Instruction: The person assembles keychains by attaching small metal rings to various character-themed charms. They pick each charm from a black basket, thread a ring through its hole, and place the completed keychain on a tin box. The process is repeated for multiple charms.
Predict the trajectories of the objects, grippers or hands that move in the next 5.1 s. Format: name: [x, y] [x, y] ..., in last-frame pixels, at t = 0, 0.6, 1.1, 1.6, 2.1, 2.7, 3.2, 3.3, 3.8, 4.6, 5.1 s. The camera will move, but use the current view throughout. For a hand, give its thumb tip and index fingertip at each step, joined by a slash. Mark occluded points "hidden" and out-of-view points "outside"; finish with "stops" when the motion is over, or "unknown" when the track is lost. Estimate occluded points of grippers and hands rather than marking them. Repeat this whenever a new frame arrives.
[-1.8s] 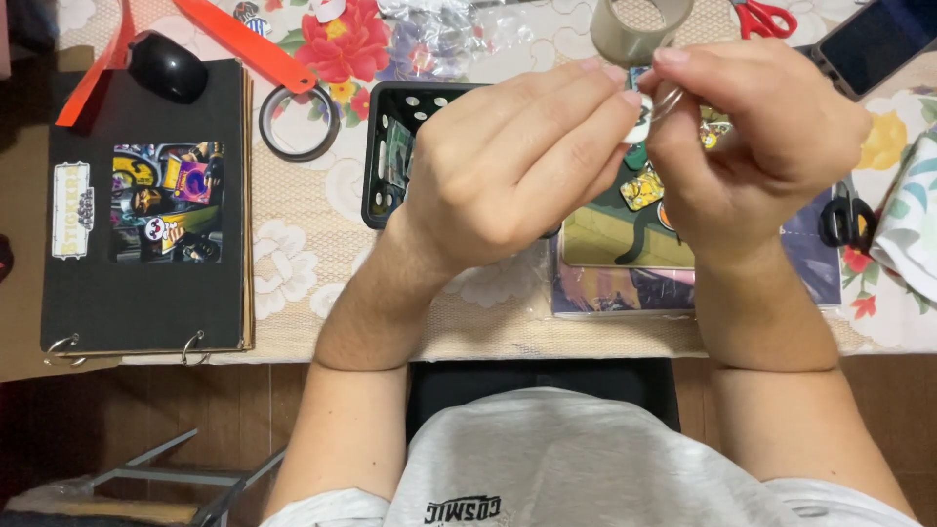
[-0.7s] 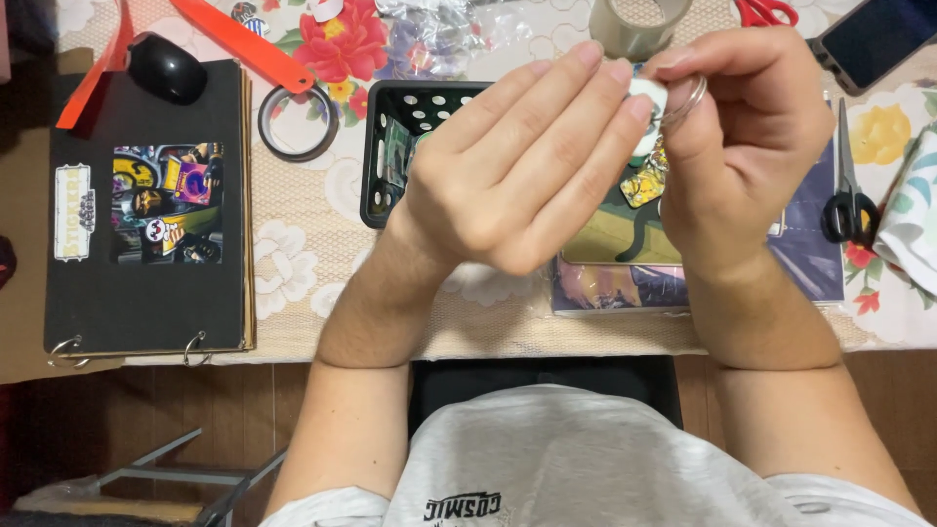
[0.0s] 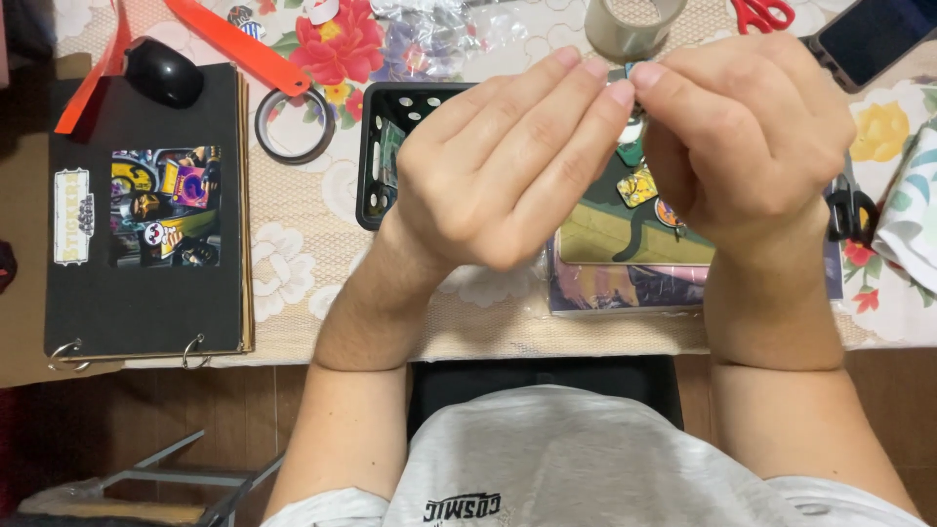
white character charm: [631, 123] [629, 110] [552, 77] hidden hidden hidden hidden hidden hidden hidden [432, 187]
green oblong tag charm: [630, 152] [630, 152] [630, 152] [630, 152] [630, 152] [630, 152] [672, 134] [675, 128] [642, 137] [653, 142] [645, 136]
metal split ring: hidden hidden hidden hidden hidden hidden [696, 109] [729, 90] [685, 70] [703, 79] [722, 91]
left hand: [612, 121]/[625, 96] [614, 140]/[628, 115] [502, 90]/[521, 84] [405, 130]/[439, 125] [412, 145]/[435, 145] [410, 153]/[424, 155] [520, 129]/[522, 76] [591, 161]/[597, 74] [614, 190]/[624, 74] [615, 200]/[631, 98] [621, 200]/[657, 103]
right hand: [680, 76]/[645, 77] [650, 92]/[625, 110] [536, 147]/[543, 155] [530, 152]/[533, 173] [611, 95]/[609, 85] [658, 155]/[646, 147] [696, 109]/[685, 109] [705, 85]/[708, 80] [671, 64]/[674, 56] [683, 72]/[680, 65] [714, 106]/[710, 92]

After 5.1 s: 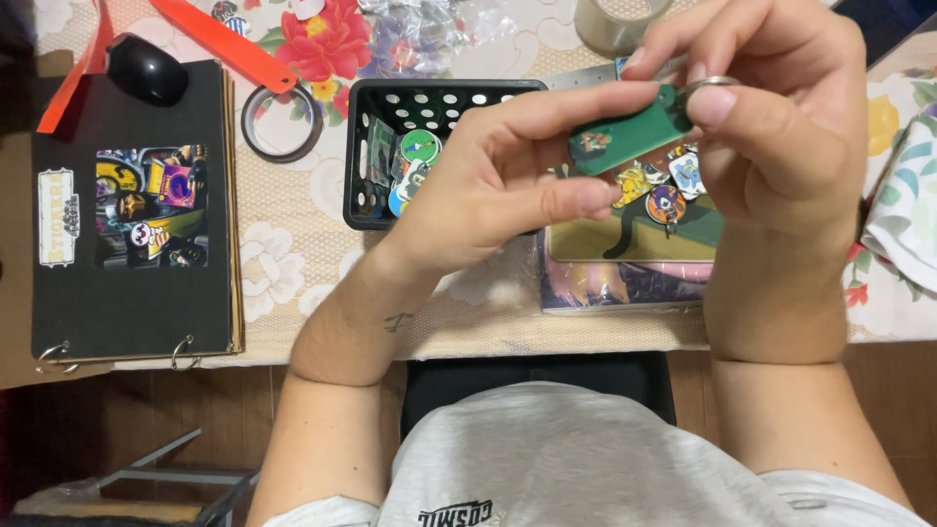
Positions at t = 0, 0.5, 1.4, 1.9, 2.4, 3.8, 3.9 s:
green oblong tag charm: [627, 132] [612, 130] [569, 155] [571, 163] [588, 159] [612, 162] [611, 159]
metal split ring: [710, 85] [645, 105] [608, 115] [624, 131] [643, 106] [634, 133] [632, 132]
left hand: [608, 197]/[643, 98] [564, 126]/[627, 101] [617, 172]/[609, 97] [596, 129]/[595, 168] [630, 175]/[608, 111] [595, 136]/[611, 128] [592, 136]/[606, 129]
right hand: [702, 100]/[698, 85] [695, 88]/[631, 51] [608, 121]/[641, 85] [636, 143]/[647, 110] [650, 79]/[680, 79] [646, 98]/[658, 114] [635, 103]/[655, 119]

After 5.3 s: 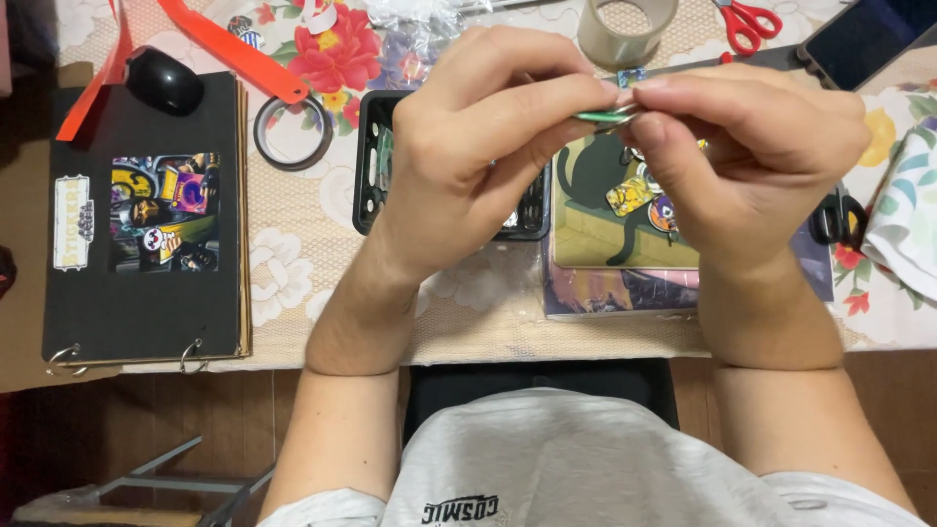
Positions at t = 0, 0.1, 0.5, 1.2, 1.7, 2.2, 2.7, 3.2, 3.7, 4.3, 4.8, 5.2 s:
green oblong tag charm: [600, 117] [607, 113] [620, 126] [618, 142] [615, 135] [608, 129] [600, 106] [617, 118] [554, 82] [488, 105] hidden hidden
metal split ring: [627, 110] [626, 106] [648, 105] [650, 127] [649, 129] [635, 116] [640, 96] [638, 116] [577, 142] [530, 163] hidden hidden
left hand: [581, 118]/[617, 89] [583, 123]/[617, 86] [599, 137]/[615, 108] [604, 161]/[609, 131] [605, 162]/[616, 139] [593, 145]/[604, 131] [591, 141]/[604, 112] [607, 140]/[615, 122] [549, 99]/[550, 74] [506, 113]/[514, 100] [439, 146]/[436, 146] [402, 151]/[433, 150]
right hand: [640, 101]/[643, 85] [632, 98]/[645, 81] [648, 84]/[641, 64] [630, 126]/[625, 63] [660, 104]/[635, 86] [646, 101]/[643, 39] [628, 76]/[616, 98] [679, 74]/[652, 72] [618, 74]/[630, 115] [534, 156]/[555, 157] [508, 143]/[517, 158] [664, 75]/[665, 76]

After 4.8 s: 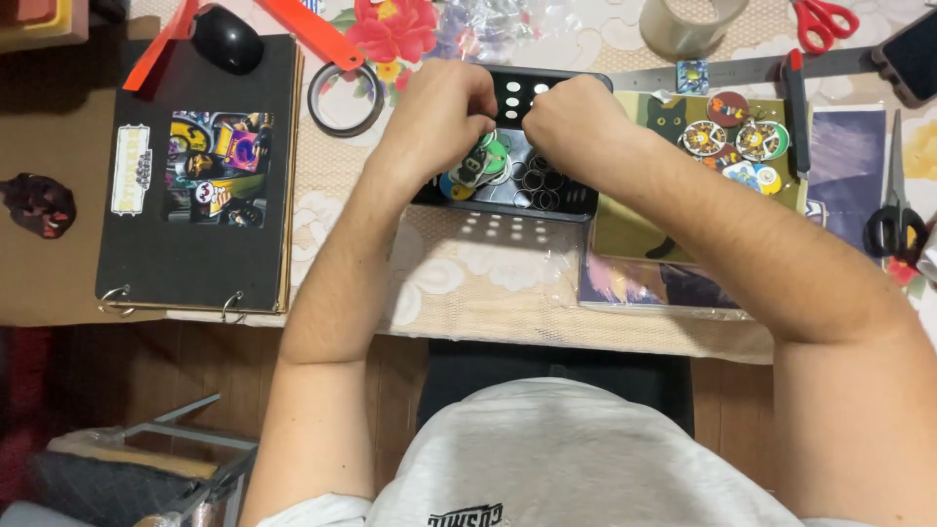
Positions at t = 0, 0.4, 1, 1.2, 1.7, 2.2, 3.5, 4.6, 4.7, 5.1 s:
round white-rimmed wheel charm: [704, 139] [704, 139] [708, 126] [710, 120] [716, 100] [713, 133] [725, 131] hidden hidden [712, 119]
metal split ring: hidden hidden hidden hidden [789, 42] [756, 82] [752, 99] [750, 88] [752, 85] [735, 84]
left hand: [491, 124]/[488, 123] [452, 127]/[482, 129] [491, 129]/[486, 108] [549, 150]/[552, 127] [703, 144]/[729, 6] [753, 191]/[711, 93] [710, 129]/[741, 97] [727, 108]/[749, 74] [721, 110]/[750, 73] [716, 100]/[728, 79]
right hand: [557, 128]/[564, 145] [732, 67]/[732, 69] [716, 148]/[679, 129] [710, 129]/[699, 124] [766, 21]/[767, 10] [749, 65]/[759, 47] [751, 76]/[767, 73] [748, 67]/[782, 75] [750, 69]/[788, 70] [743, 50]/[764, 78]

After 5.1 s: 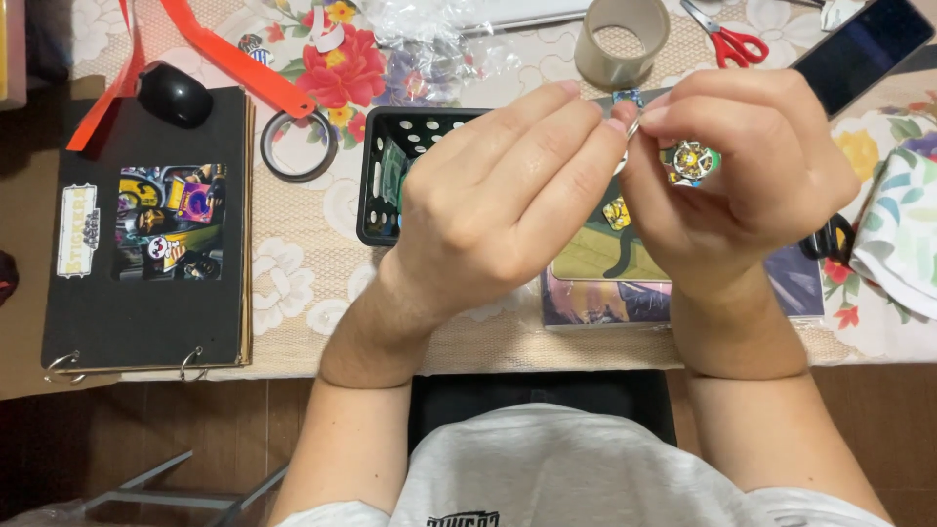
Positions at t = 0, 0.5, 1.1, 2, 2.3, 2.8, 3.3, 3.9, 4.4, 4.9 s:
round white-rimmed wheel charm: [621, 158] [621, 156] hidden hidden [601, 154] [609, 140] [614, 145] [630, 137] [615, 127] [606, 120]
metal split ring: [634, 127] [638, 122] [638, 135] [628, 117] [625, 147] [625, 132] [646, 120] [653, 132] [659, 132] [659, 119]
left hand: [608, 149]/[618, 129] [609, 140]/[620, 126] [623, 133]/[615, 131] [597, 139]/[605, 122] [572, 128]/[594, 126] [583, 129]/[607, 117] [607, 159]/[611, 132] [629, 180]/[630, 157] [612, 155]/[615, 135] [613, 174]/[628, 140]
right hand: [637, 98]/[657, 122] [639, 105]/[641, 142] [634, 92]/[660, 122] [626, 95]/[653, 116] [626, 109]/[646, 147] [649, 90]/[657, 127] [642, 86]/[650, 85] [646, 121]/[611, 117] [663, 109]/[638, 128] [660, 104]/[611, 124]

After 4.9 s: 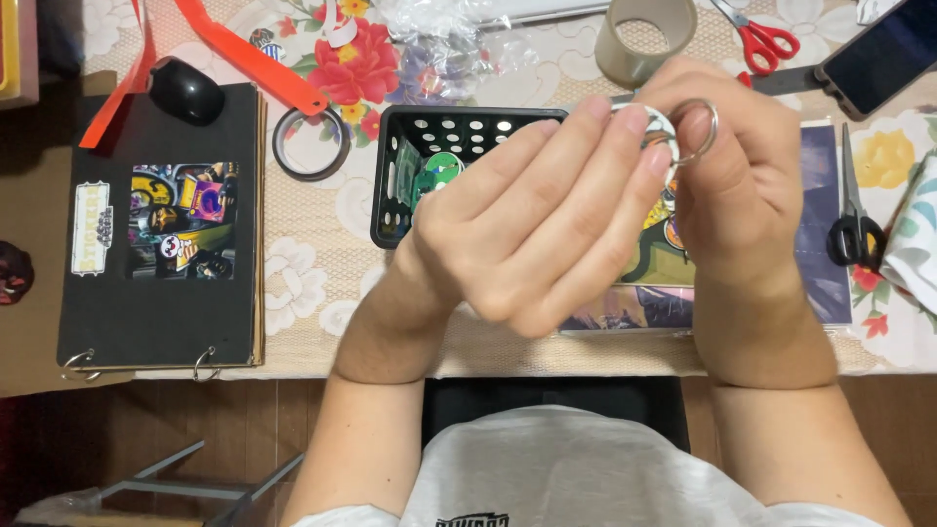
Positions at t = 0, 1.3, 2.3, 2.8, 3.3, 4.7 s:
round white-rimmed wheel charm: [644, 142] [631, 120] [518, 168] [497, 177] [497, 177] hidden
metal split ring: [693, 132] [643, 90] hidden hidden hidden hidden
round brown character charm: hidden hidden [688, 130] [688, 130] [687, 129] [645, 81]
left hand: [648, 197]/[664, 159] [602, 138]/[621, 116] [429, 144]/[444, 155] [496, 164]/[474, 140] [533, 181]/[534, 116] [623, 105]/[672, 106]
right hand: [696, 119]/[639, 134] [638, 88]/[619, 77] [547, 153]/[549, 153] [743, 143]/[744, 123] [721, 126]/[715, 119] [651, 160]/[654, 154]

